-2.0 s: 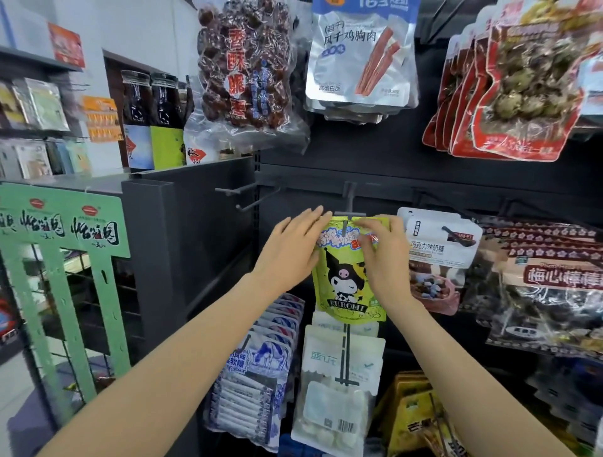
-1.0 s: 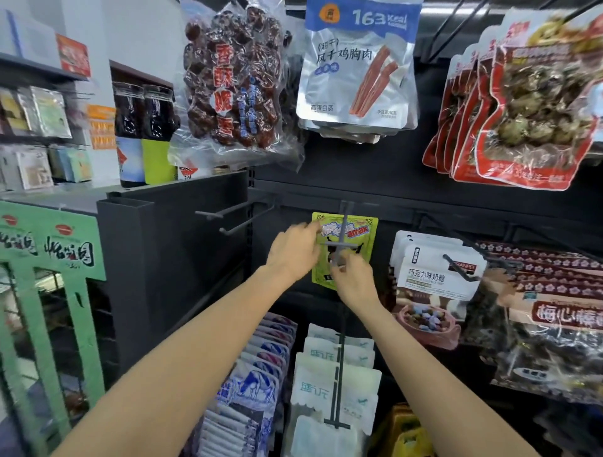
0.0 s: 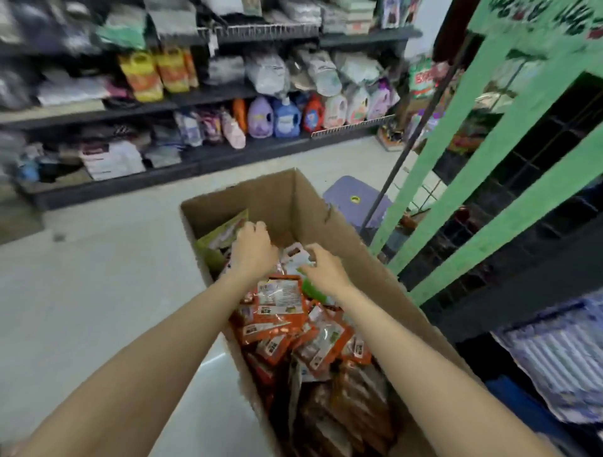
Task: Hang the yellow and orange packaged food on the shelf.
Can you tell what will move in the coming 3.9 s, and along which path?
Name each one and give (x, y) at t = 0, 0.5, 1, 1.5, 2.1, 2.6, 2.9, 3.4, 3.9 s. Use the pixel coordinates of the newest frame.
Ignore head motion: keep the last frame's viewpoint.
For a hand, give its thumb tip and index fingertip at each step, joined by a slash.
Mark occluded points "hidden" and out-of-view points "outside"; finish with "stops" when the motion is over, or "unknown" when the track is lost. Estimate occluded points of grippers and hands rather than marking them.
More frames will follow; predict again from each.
yellow Kuromi snack pouch: (220, 241) (207, 254) (260, 220) (529, 236) hidden hidden hidden hidden outside
left hand: (271, 246)/(262, 230) (232, 241)/(237, 235) (250, 206)/(261, 206) (557, 138)/(556, 135) unknown
right hand: (302, 264)/(302, 250) (255, 285)/(265, 259) (270, 235)/(292, 198) outside unknown

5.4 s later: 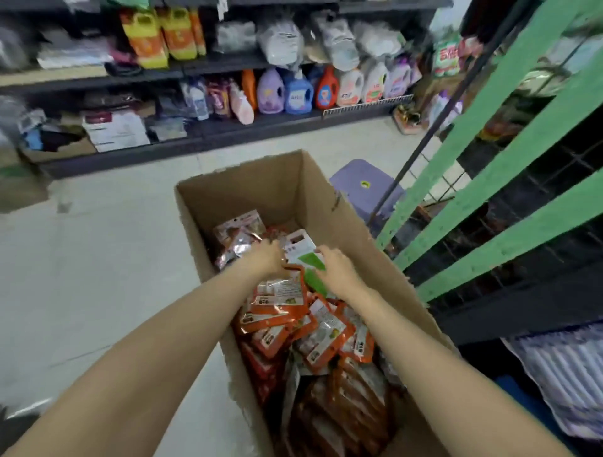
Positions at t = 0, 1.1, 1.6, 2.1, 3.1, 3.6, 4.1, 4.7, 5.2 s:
orange-edged clear candy bag: (240, 231) (249, 224) (279, 238) (428, 182) hidden hidden hidden hidden hidden
left hand: (291, 273)/(273, 247) (236, 232)/(226, 232) (267, 211)/(271, 213) (422, 136)/(414, 132) unknown
right hand: (311, 267)/(315, 250) (266, 280)/(288, 249) (271, 260)/(299, 234) (435, 187)/(439, 177) unknown

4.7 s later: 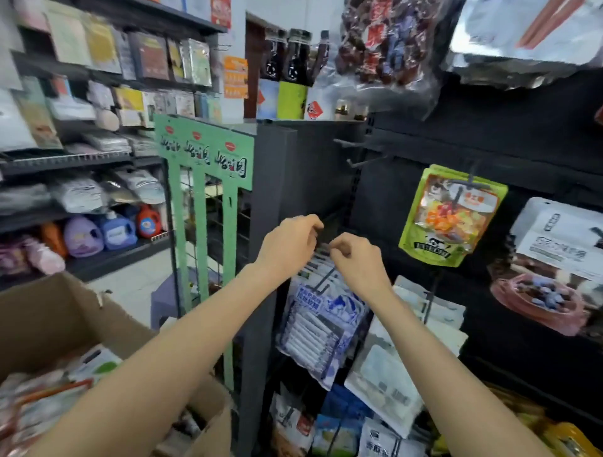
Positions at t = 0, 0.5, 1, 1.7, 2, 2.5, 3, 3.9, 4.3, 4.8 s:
orange-edged clear candy bag: hidden hidden (41, 385) (48, 304) (111, 234) (344, 228) (441, 245) (450, 209) (458, 199) (458, 199)
left hand: (309, 230)/(321, 224) (42, 360)/(44, 361) (25, 387)/(2, 389) (12, 289)/(23, 291) (96, 209)/(94, 214) (338, 201)/(341, 186) (449, 199)/(431, 207) (428, 207)/(439, 170) (355, 223)/(363, 217) (97, 302)/(105, 303)
right hand: (334, 249)/(325, 247) (84, 366)/(92, 358) (38, 417)/(76, 372) (58, 297)/(81, 291) (124, 224)/(123, 218) (360, 202)/(358, 203) (465, 199)/(459, 206) (471, 213)/(478, 190) (372, 245)/(364, 239) (128, 306)/(125, 307)

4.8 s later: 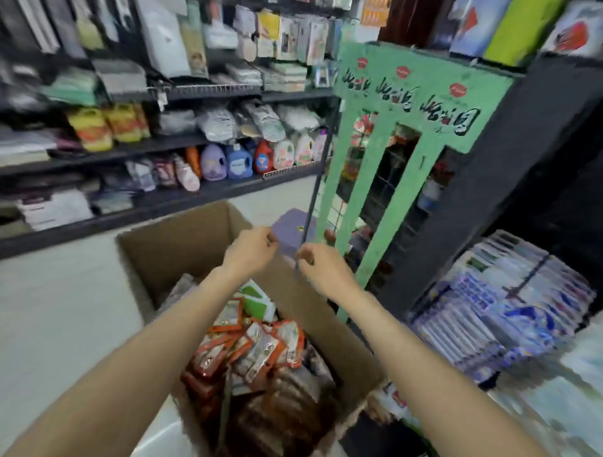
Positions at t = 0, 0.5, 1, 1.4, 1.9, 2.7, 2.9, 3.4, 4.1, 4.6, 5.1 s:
orange-edged clear candy bag: hidden (192, 294) (227, 291) (298, 236) (599, 242) outside outside outside outside stops
left hand: (273, 244)/(276, 245) (216, 301)/(207, 299) (221, 264)/(212, 283) (295, 216)/(288, 218) outside outside outside outside (577, 229)/(579, 223) (229, 276)/(225, 277) (213, 312)/(195, 292)
right hand: (302, 256)/(296, 255) (229, 320)/(232, 295) (239, 283)/(238, 287) (314, 221)/(310, 227) outside outside outside outside outside/(590, 253) (269, 292)/(263, 281) (227, 326)/(251, 296)

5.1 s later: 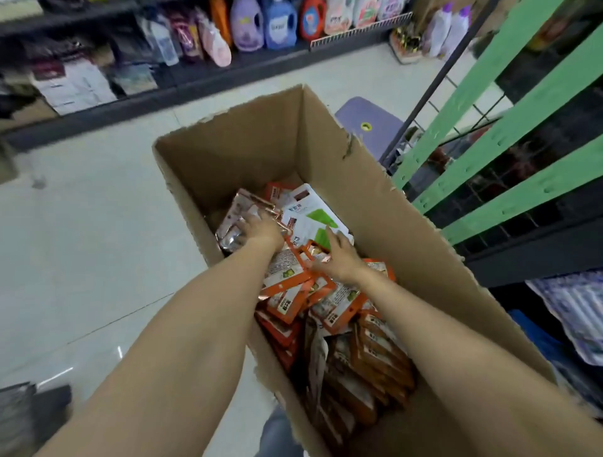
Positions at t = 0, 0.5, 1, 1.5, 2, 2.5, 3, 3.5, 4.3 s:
orange-edged clear candy bag: (264, 217) (285, 227) (385, 174) outside hidden hidden hidden hidden hidden
left hand: (281, 241)/(256, 213) (277, 220)/(267, 211) (423, 142)/(411, 144) unknown
right hand: (303, 263)/(327, 225) (307, 272)/(325, 230) (409, 172)/(399, 171) unknown

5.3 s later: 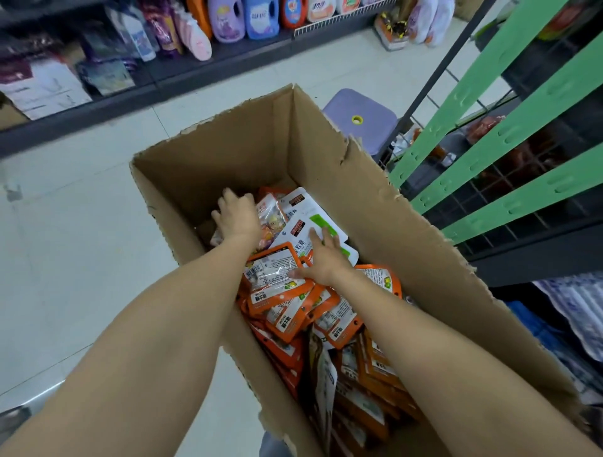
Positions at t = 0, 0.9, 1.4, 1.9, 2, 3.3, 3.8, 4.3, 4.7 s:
orange-edged clear candy bag: hidden hidden hidden hidden hidden (231, 221) (231, 221) (258, 231) (280, 205)

